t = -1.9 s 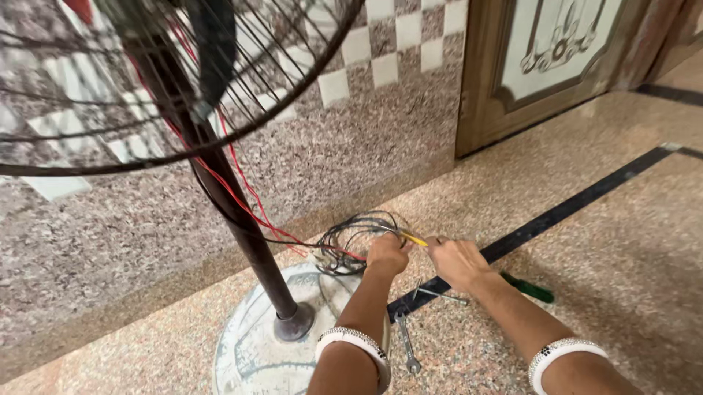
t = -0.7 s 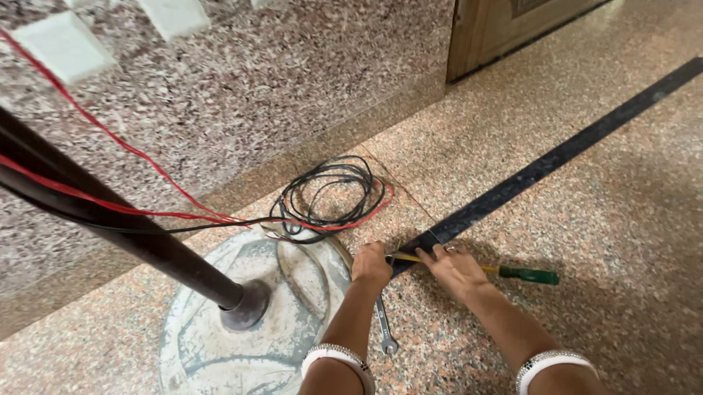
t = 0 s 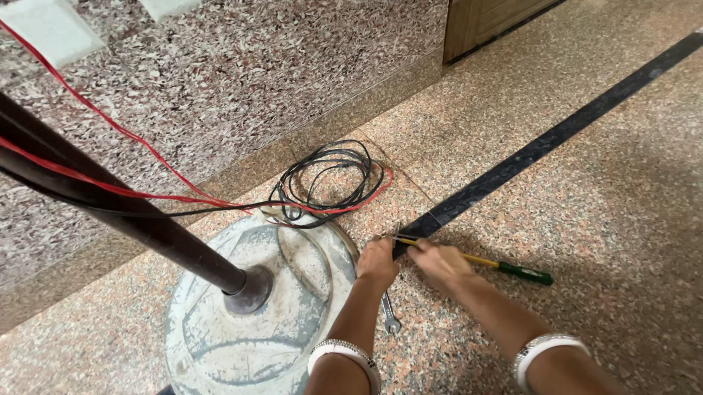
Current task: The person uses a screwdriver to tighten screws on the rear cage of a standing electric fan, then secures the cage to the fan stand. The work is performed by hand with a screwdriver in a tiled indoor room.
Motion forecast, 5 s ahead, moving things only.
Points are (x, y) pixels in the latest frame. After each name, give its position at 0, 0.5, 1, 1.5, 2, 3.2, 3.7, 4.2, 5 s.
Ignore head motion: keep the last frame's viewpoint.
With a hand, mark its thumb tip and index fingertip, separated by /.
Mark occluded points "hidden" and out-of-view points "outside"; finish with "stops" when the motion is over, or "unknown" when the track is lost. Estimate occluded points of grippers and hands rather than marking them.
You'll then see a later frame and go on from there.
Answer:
left hand: (394, 263)/(387, 247) (385, 273)/(389, 258) (388, 265)/(389, 257) (430, 189)/(430, 177) (435, 103)/(428, 80) unknown
right hand: (440, 262)/(421, 252) (405, 276)/(402, 278) (395, 269)/(395, 269) (444, 186)/(433, 178) (442, 81)/(428, 68) outside unknown

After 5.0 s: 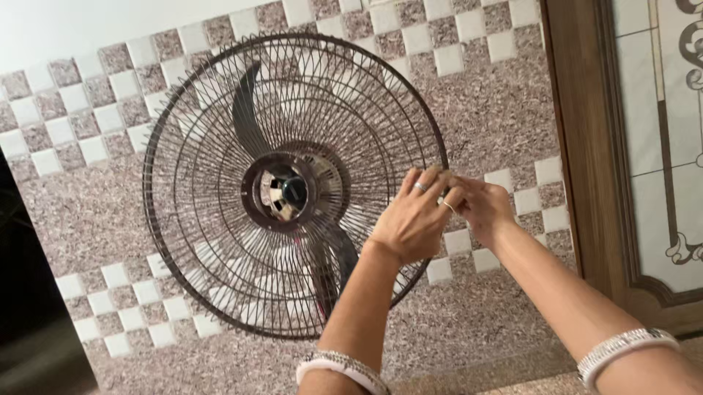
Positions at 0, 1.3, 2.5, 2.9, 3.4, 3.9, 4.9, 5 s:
left hand: (432, 224)/(455, 183) (427, 218)/(437, 191) (192, 241)/(169, 212) (172, 229)/(174, 213) (188, 194)/(189, 181) (195, 212)/(197, 190) (212, 241)/(224, 239) (214, 239)/(226, 237)
right hand: (460, 183)/(452, 183) (434, 212)/(430, 215) (230, 222)/(222, 217) (160, 203)/(150, 201) (162, 205)/(164, 197) (170, 216)/(171, 209) (187, 211)/(190, 207) (189, 211)/(193, 207)

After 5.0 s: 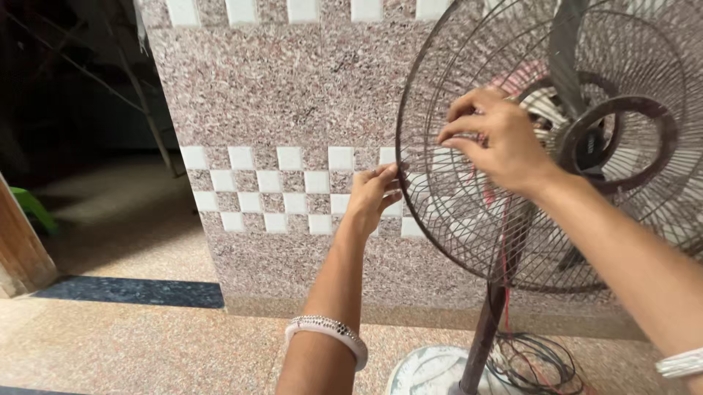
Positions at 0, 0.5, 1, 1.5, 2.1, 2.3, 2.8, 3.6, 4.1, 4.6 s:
left hand: (394, 167)/(405, 168) (413, 167)/(420, 166) (419, 170)/(425, 168) (415, 177)/(410, 173) (411, 155)/(414, 178) (417, 155)/(418, 170) (420, 154)/(413, 170) (426, 149)/(424, 158) (420, 158)/(421, 157) (416, 173)/(416, 158)
right hand: (443, 145)/(446, 141) (435, 154)/(435, 149) (426, 149)/(415, 146) (430, 153)/(416, 149) (423, 156)/(404, 148) (430, 154)/(410, 142) (428, 147)/(419, 144) (426, 144)/(419, 139) (428, 145)/(423, 144) (423, 144)/(409, 139)

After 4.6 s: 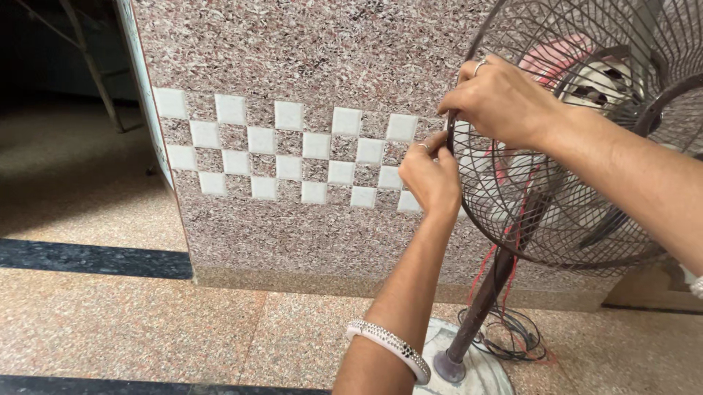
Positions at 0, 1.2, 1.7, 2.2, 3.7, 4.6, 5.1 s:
left hand: (441, 148)/(442, 131) (454, 152)/(451, 127) (456, 155)/(452, 129) (453, 154)/(452, 131) (449, 131)/(449, 128) stops
right hand: (460, 115)/(445, 109) (459, 119)/(453, 116) (462, 114)/(461, 115) (460, 114)/(463, 114) (464, 129)/(460, 126) stops

